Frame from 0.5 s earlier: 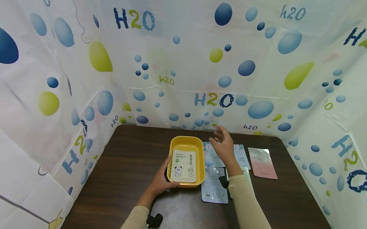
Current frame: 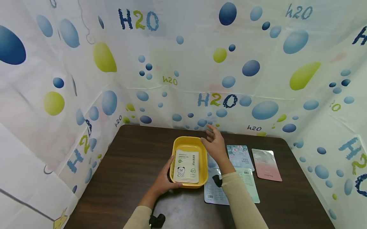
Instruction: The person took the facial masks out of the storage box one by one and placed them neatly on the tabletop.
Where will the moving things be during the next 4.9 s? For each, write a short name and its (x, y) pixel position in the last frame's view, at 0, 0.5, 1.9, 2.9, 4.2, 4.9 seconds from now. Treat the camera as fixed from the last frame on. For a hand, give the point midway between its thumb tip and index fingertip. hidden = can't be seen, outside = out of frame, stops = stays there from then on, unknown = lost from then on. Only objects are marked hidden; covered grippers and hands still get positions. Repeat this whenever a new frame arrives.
white facial mask packet with cartoon bear: (186, 167) (186, 167) (186, 167) (187, 166) (188, 161) (189, 159)
right hand: (200, 131) (193, 131) (187, 141) (188, 146) stops

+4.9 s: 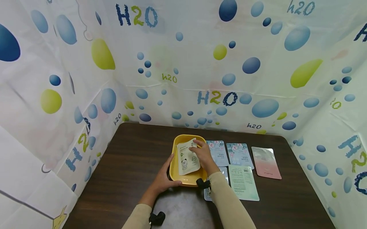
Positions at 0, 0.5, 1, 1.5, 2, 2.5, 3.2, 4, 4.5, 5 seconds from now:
white facial mask packet with cartoon bear: (188, 157) (187, 158) (188, 155) (189, 151) (191, 146) (197, 143) (209, 140) (227, 139) (238, 142) (249, 146)
right hand: (187, 144) (185, 144) (187, 141) (189, 136) (192, 132) (198, 130) (211, 129) (231, 129) (241, 132) (253, 136)

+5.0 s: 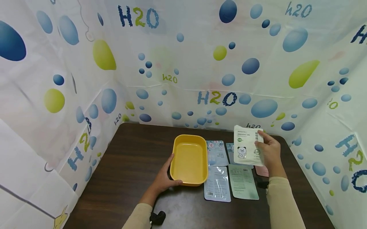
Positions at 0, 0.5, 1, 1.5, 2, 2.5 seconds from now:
white facial mask packet with cartoon bear: (249, 146) (262, 154) (268, 162) (272, 176) (274, 188) (274, 190)
right hand: (253, 136) (265, 144) (271, 150) (273, 164) (275, 175) (275, 178)

